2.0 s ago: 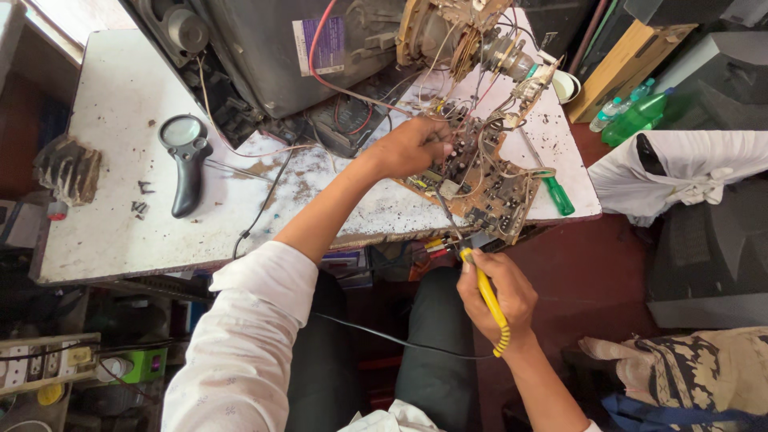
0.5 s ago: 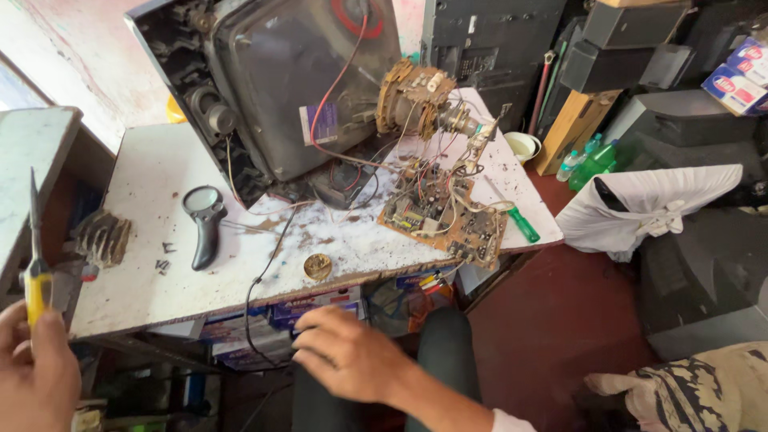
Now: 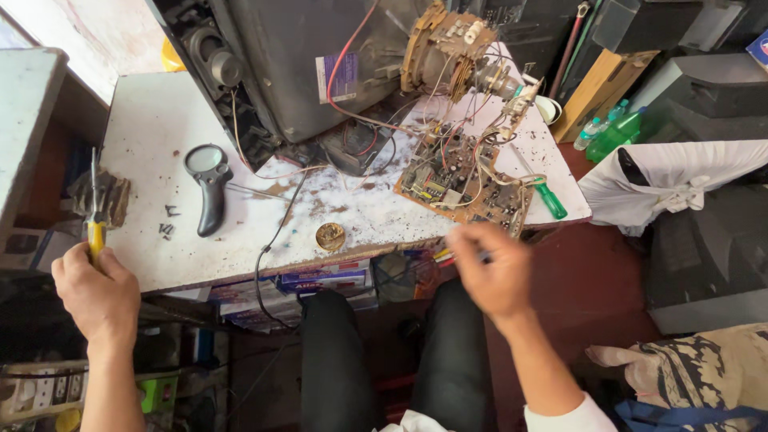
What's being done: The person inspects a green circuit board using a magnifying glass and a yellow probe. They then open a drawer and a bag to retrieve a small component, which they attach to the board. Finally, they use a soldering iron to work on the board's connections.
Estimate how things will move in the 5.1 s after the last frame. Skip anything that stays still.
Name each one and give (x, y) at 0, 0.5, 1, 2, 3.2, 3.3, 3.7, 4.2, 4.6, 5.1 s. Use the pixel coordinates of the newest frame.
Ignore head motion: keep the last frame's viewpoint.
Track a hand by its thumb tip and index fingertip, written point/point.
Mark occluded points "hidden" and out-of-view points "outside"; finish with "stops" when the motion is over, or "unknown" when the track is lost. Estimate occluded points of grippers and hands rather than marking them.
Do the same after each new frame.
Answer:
yellow-handled soldering iron: (96, 230) (113, 236) (118, 242) (135, 215) stops
left hand: (105, 257)/(94, 256) (119, 260)/(107, 257) (123, 269)/(110, 270) (432, 129)/(419, 103) (411, 110)/(417, 107) (411, 110)/(417, 107) (412, 111)/(418, 108) (421, 123)/(426, 116) (427, 163)/(431, 150) (419, 205)/(430, 192)
right hand: (453, 239)/(452, 234) (485, 205)/(488, 202) (510, 159)/(514, 153) (461, 26)/(460, 29) (480, 48)/(478, 31) (480, 42)/(481, 25) (477, 16)/(479, 8) (501, 80)/(501, 48) (465, 200)/(458, 192) (442, 221)/(437, 214)

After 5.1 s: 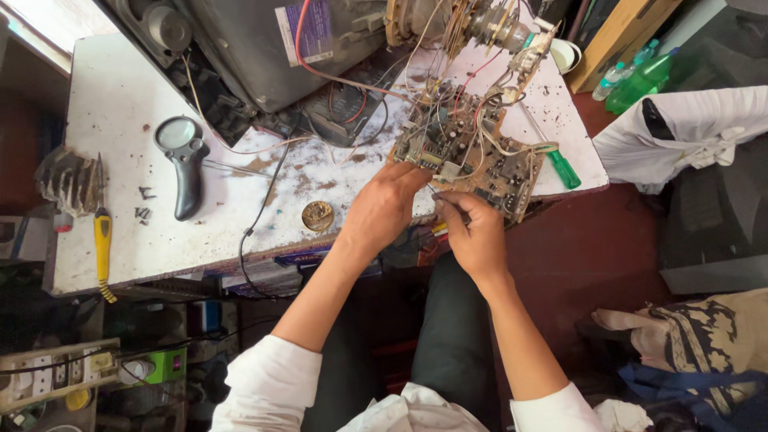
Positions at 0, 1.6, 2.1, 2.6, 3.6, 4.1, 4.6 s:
yellow-handled soldering iron: (102, 223) (89, 266) (313, 316) (543, 285) (511, 259) (505, 243) (503, 240)
left hand: (416, 188)/(429, 173) (427, 198)/(443, 181) (418, 158)/(421, 151) (417, 165)/(420, 160) stops
right hand: (443, 205)/(437, 196) (129, 295)/(119, 287) (281, 306)/(294, 303) (570, 312)/(544, 284) (495, 266)/(504, 255) (491, 250)/(498, 236) (491, 247)/(498, 234)

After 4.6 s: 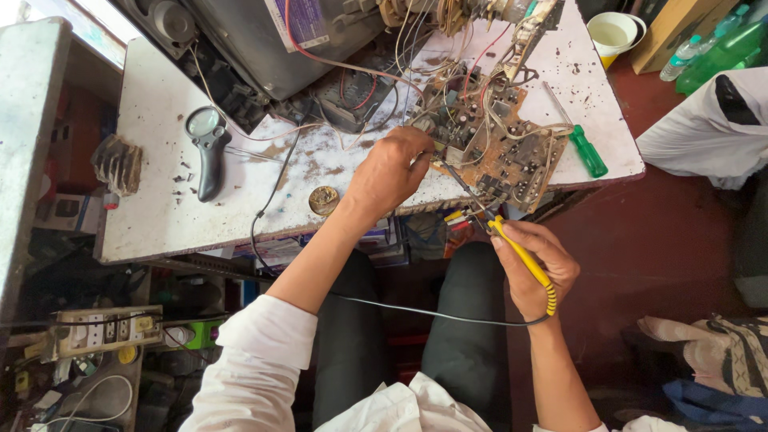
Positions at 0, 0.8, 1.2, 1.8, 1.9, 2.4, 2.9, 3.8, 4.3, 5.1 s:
yellow-handled soldering iron: (500, 232) (509, 229) (510, 228) (510, 227) (510, 228) (517, 234) (520, 238) (532, 245) (539, 249) (546, 257)
left hand: (425, 158)/(429, 150) (429, 161)/(432, 152) (431, 160)/(431, 154) (432, 161)/(432, 156) (431, 161)/(433, 156) (433, 160)/(434, 155) (432, 161)/(433, 155) (421, 162)/(432, 147) (454, 179)/(440, 155) (451, 160)/(442, 167)
right hand: (499, 241)/(506, 228) (511, 237)/(518, 224) (513, 236)/(518, 224) (511, 237)/(518, 225) (512, 238)/(519, 225) (520, 243)/(527, 230) (524, 247)/(532, 235) (539, 255)/(545, 245) (547, 260)/(556, 250) (555, 269)/(563, 258)

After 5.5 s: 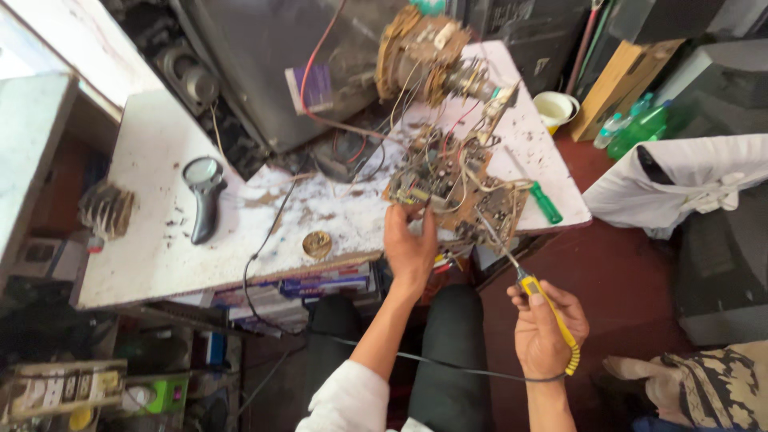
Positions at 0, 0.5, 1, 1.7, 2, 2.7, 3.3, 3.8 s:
yellow-handled soldering iron: (530, 286) (366, 296) (272, 303) (108, 268) (100, 253) (111, 259) hidden hidden
left hand: (430, 212)/(419, 211) (381, 331)/(379, 313) (292, 346)/(293, 329) (113, 296)/(110, 291) (102, 288)/(97, 277) (114, 283)/(117, 286) unknown
right hand: (539, 298)/(546, 284) (353, 314)/(361, 291) (284, 352)/(262, 305) (347, 325)/(347, 316) (400, 322)/(402, 315) (410, 305)/(411, 297) (385, 304)/(387, 302) (381, 315)/(383, 311)

